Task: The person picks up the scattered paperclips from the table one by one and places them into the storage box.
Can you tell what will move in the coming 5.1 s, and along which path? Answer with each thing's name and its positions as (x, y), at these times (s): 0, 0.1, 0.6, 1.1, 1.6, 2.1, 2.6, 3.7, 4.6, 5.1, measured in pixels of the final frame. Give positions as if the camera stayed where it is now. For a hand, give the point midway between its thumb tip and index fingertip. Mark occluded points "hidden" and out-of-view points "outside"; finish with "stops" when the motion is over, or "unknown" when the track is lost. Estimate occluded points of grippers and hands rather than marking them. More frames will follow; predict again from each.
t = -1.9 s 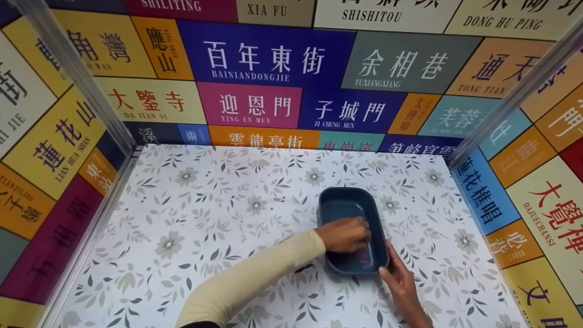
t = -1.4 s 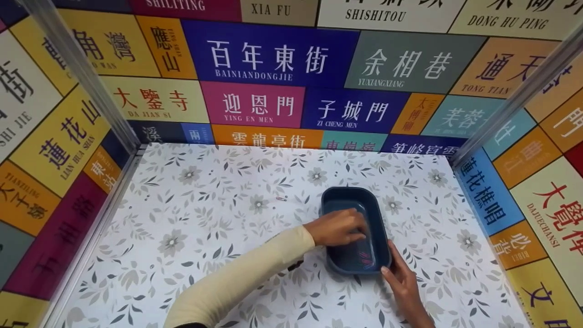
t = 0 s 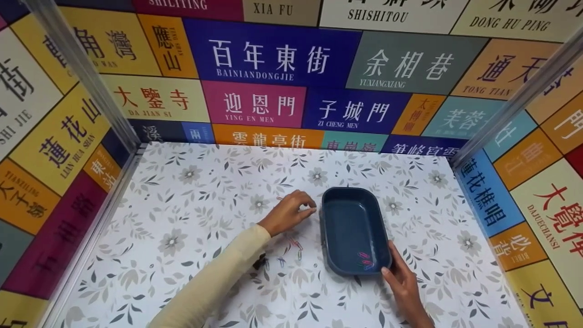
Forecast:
red paperclip: hidden hidden hidden (284, 199) (282, 200) (281, 199) (282, 200) (290, 203) (316, 213) (328, 219)
left hand: (322, 205) (318, 204) (301, 203) (290, 197) (286, 196) (285, 197) (283, 196) (293, 200) (321, 208) (333, 214)

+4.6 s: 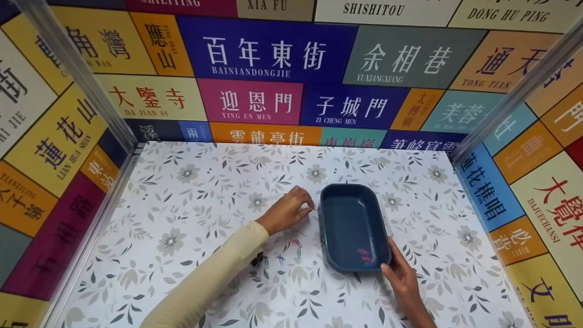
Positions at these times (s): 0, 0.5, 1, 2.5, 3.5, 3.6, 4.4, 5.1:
red paperclip: (314, 210) (326, 216) (339, 220) (364, 244) hidden hidden hidden (361, 252)
left hand: (319, 205) (331, 211) (343, 216) (368, 237) (370, 245) (369, 246) (372, 244) (358, 252)

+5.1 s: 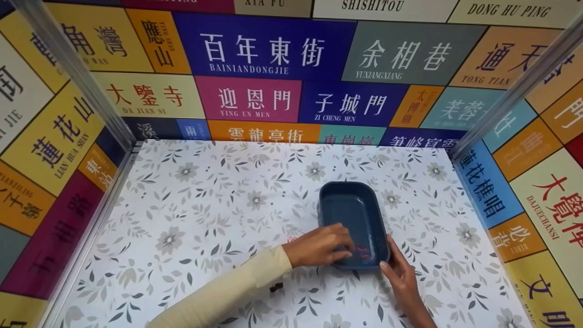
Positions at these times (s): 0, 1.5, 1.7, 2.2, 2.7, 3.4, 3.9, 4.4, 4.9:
left hand: (357, 250) (318, 243) (311, 242) (298, 240) (284, 242) (272, 252) stops

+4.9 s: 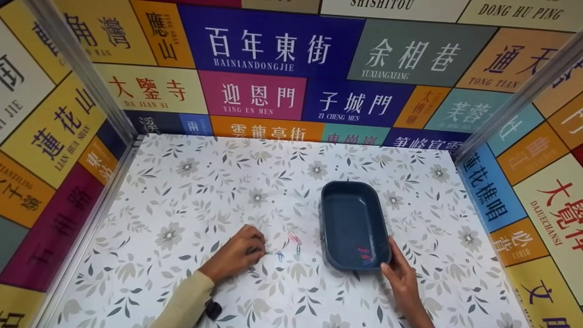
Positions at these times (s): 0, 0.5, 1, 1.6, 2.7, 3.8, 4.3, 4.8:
green paperclip: (269, 253) (276, 241) (284, 234) (299, 229) (331, 225) (361, 234) (367, 238) (370, 241)
left hand: (270, 249) (276, 238) (285, 230) (300, 225) (332, 220) (363, 229) (371, 230) (373, 232)

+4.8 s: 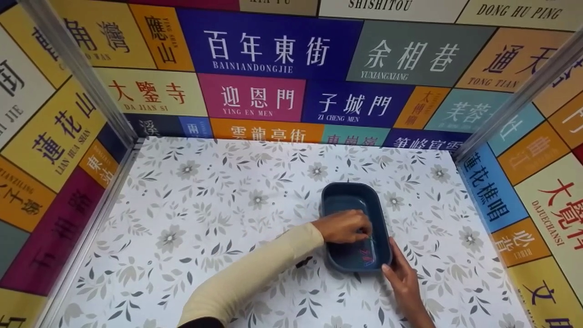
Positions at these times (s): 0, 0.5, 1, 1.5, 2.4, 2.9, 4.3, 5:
left hand: (374, 234) (376, 238) (371, 241) (378, 235) (343, 222) (323, 221) (299, 232) (297, 233)

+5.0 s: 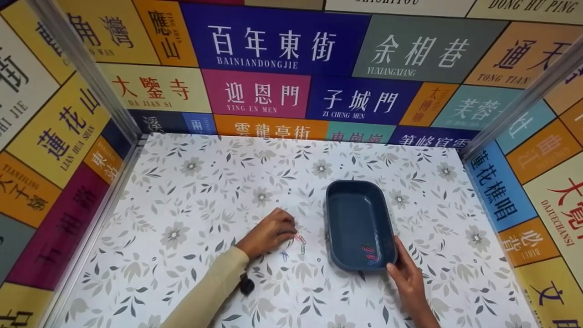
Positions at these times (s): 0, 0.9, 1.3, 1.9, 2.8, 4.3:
pink paperclip: (292, 241) (293, 239) (297, 237) (314, 228) (340, 219) (366, 230)
left hand: (301, 230) (300, 230) (300, 231) (313, 223) (342, 215) (367, 222)

